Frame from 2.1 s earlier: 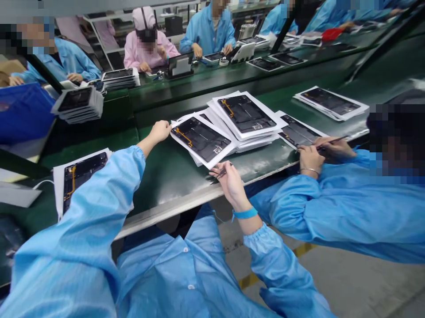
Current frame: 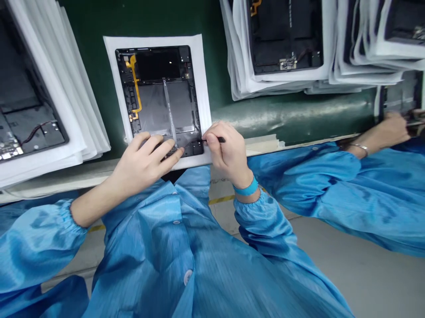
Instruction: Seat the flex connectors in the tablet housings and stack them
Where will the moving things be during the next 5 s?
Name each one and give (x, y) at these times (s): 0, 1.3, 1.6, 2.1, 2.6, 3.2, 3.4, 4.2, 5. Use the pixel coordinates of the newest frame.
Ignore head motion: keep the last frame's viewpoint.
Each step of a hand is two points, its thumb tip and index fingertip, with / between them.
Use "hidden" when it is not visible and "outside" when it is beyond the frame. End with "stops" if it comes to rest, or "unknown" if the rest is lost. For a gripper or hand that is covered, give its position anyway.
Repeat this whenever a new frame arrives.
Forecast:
black tablet housing on white foam sheet: (159, 102) (159, 95) stops
black tweezers: (212, 140) (203, 142) (202, 143) (199, 144) (206, 131) (202, 138) (201, 137) (201, 135) (212, 129)
left hand: (172, 156)/(180, 151) (176, 157)/(177, 159) (180, 156)/(175, 161) (178, 157)/(173, 156) (174, 158)/(179, 148) (172, 160)/(179, 151) (172, 159)/(178, 151) (172, 159)/(179, 150) (176, 156)/(185, 144)
right hand: (208, 134)/(203, 144) (195, 137)/(190, 146) (195, 138)/(189, 147) (191, 142)/(189, 149) (203, 123)/(196, 131) (193, 137)/(190, 144) (192, 135)/(189, 142) (194, 130)/(188, 137) (210, 119)/(200, 132)

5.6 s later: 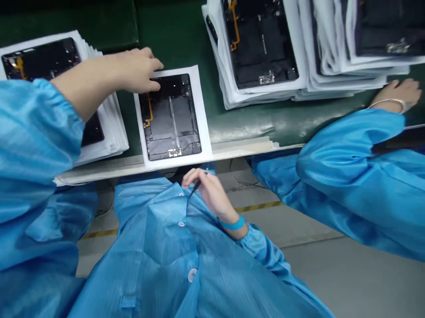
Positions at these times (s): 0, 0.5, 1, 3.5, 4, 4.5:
black tablet housing on white foam sheet: (169, 117) (175, 128) (39, 100) (72, 100) (85, 100) (88, 110)
black tweezers: (196, 186) (199, 170) (73, 193) hidden hidden hidden
stack of tablet housings and foam sheets: (70, 84) (70, 84) (70, 84) (80, 120) (91, 115) (93, 122)
left hand: (168, 79)/(162, 65) (142, 89)/(139, 93) unknown
right hand: (201, 163)/(189, 182) (196, 165)/(181, 163) (46, 177)/(47, 167) unknown

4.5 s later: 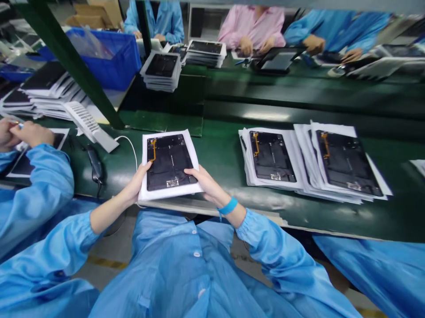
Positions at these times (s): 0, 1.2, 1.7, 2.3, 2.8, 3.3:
black tablet housing on white foam sheet: (169, 162) (197, 68) (197, 67) stops
black tweezers: hidden hidden hidden (239, 172) (285, 214) (288, 192)
stack of tablet housings and foam sheets: (169, 169) (196, 77) (195, 75) stops
right hand: (184, 169)/(185, 165) (203, 68)/(202, 73) unknown

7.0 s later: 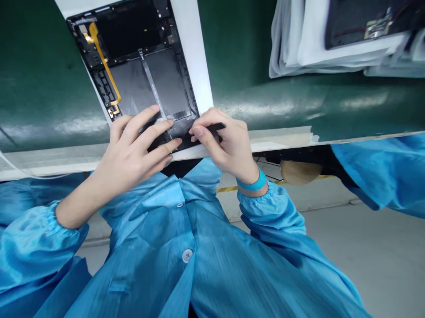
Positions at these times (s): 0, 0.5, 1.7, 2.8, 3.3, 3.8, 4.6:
black tweezers: (209, 129) (206, 130) (197, 129) (217, 112) (211, 117) stops
left hand: (169, 155)/(181, 145) (165, 159)/(175, 149) (167, 153)/(174, 146) (165, 152)/(184, 139) (176, 148)/(181, 133) (177, 149)/(179, 135) (176, 150)/(177, 133)
right hand: (195, 127)/(190, 137) (191, 129)/(188, 138) (182, 131)/(181, 136) (207, 104)/(200, 122) (201, 111)/(197, 126) stops

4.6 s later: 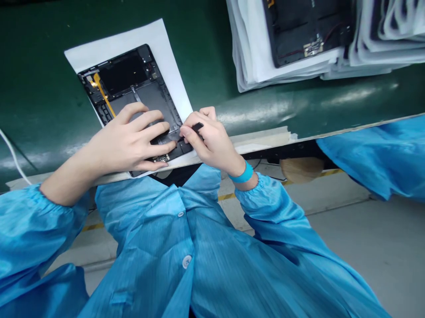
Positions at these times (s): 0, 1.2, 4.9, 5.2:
black tweezers: (192, 132) (194, 130) (162, 199) (144, 200)
black tablet housing on white foam sheet: (133, 104) (133, 104) (140, 114) (104, 137)
left hand: (168, 159)/(170, 145) (170, 160)/(176, 140) (76, 66)/(78, 65) (38, 90)/(41, 97)
right hand: (180, 129)/(181, 139) (185, 125)/(182, 135) (157, 187)/(138, 191) (134, 185)/(119, 183)

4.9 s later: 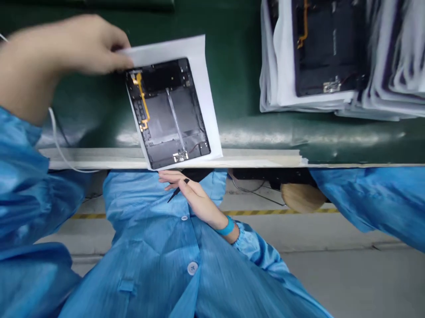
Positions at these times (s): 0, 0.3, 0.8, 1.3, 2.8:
black tweezers: (178, 190) (162, 188) (103, 172) (199, 186) (252, 179)
black tablet housing on white foam sheet: (168, 113) (145, 123) (99, 100) (96, 97) (96, 97)
black tablet housing on white foam sheet: (330, 42) (330, 42) (330, 42) (330, 42) (239, 110)
left hand: (127, 62)/(126, 62) (92, 75)/(93, 81) (48, 42)/(55, 57) unknown
right hand: (178, 177)/(156, 179) (159, 171)/(140, 169) (91, 148)/(74, 156) (200, 175)/(181, 195) (268, 153)/(246, 145)

